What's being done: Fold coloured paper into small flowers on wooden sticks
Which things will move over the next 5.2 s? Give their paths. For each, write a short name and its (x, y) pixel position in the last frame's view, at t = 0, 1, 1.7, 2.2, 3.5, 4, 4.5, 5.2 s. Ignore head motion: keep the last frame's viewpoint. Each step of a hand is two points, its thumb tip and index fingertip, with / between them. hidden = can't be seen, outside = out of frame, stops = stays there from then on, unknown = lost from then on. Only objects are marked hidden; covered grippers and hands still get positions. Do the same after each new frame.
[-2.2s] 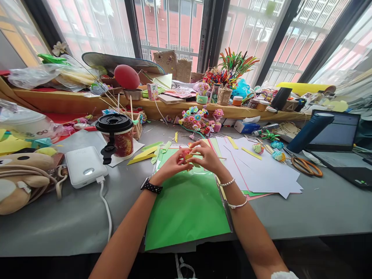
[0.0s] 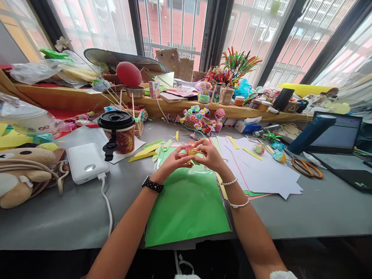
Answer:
pink, yellow and green paper flower on a wooden stick: (191, 153) (190, 153) (191, 154) (191, 156) (195, 143) (196, 144) (195, 143) (190, 143)
left hand: (192, 158)/(191, 147) (195, 164)/(193, 148) (196, 166)/(194, 149) (195, 167)/(194, 152) (241, 248)/(252, 203) unknown
right hand: (192, 157)/(192, 155) (191, 158)/(190, 155) (190, 157)/(190, 156) (189, 158)/(190, 157) (202, 145)/(207, 142) (203, 145)/(207, 142) (202, 145)/(206, 142) (187, 156)/(196, 153)

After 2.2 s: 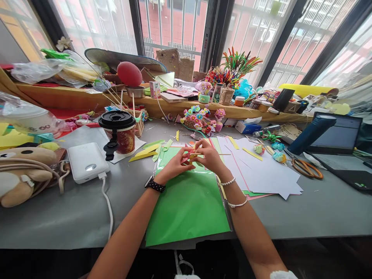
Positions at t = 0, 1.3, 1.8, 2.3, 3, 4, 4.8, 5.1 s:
pink, yellow and green paper flower on a wooden stick: (191, 156) (195, 144) (196, 144) (195, 143) (191, 143) (194, 162) stops
left hand: (195, 166)/(194, 152) (240, 247)/(252, 203) unknown
right hand: (190, 158)/(190, 157) (202, 145)/(207, 142) (203, 145)/(207, 142) (202, 145)/(206, 142) (187, 156)/(196, 153) (189, 155)/(190, 153) (188, 155)/(193, 154) (188, 157)/(195, 155)

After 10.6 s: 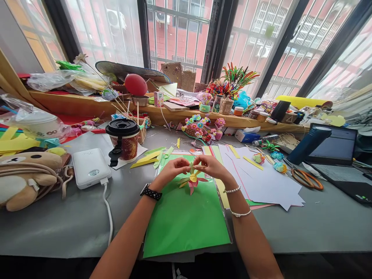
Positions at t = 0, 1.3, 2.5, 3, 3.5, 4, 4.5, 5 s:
pink, yellow and green paper flower on a wooden stick: (192, 179) (192, 177) (191, 168) stops
right hand: (192, 168)/(194, 167) (191, 167)/(189, 164) (194, 163)/(192, 163) (195, 163)/(191, 159) (196, 163)/(192, 162) stops

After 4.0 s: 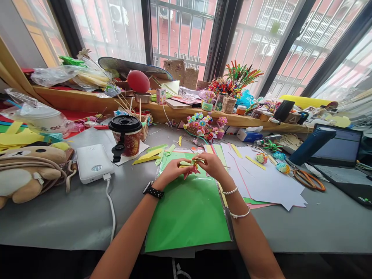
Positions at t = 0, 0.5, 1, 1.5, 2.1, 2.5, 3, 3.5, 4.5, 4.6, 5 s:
pink, yellow and green paper flower on a wooden stick: (192, 167) (192, 166) (192, 166) (192, 166) (190, 167) (189, 168) (189, 168) (189, 168) (190, 153) stops
left hand: (195, 168)/(194, 165) (195, 167)/(195, 166) (195, 168)/(194, 164) (195, 167)/(195, 165) (191, 160)/(188, 161) (190, 159)/(190, 159) (189, 159)/(187, 161) (189, 158)/(187, 161) (190, 160)/(185, 145) stops

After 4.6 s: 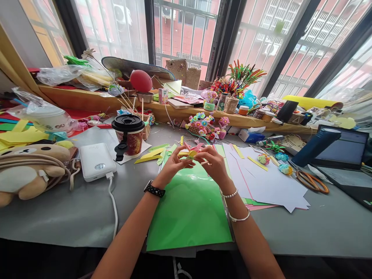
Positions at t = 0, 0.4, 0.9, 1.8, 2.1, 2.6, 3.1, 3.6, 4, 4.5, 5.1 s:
left hand: (192, 161)/(188, 147) (193, 162)/(189, 145) (187, 154)/(187, 149) (189, 158)/(193, 149) (192, 161)/(191, 148) (192, 160)/(193, 154) (193, 162)/(193, 151) (193, 161)/(191, 151) (194, 161)/(193, 151) (195, 162)/(193, 153) (196, 164)/(195, 151)

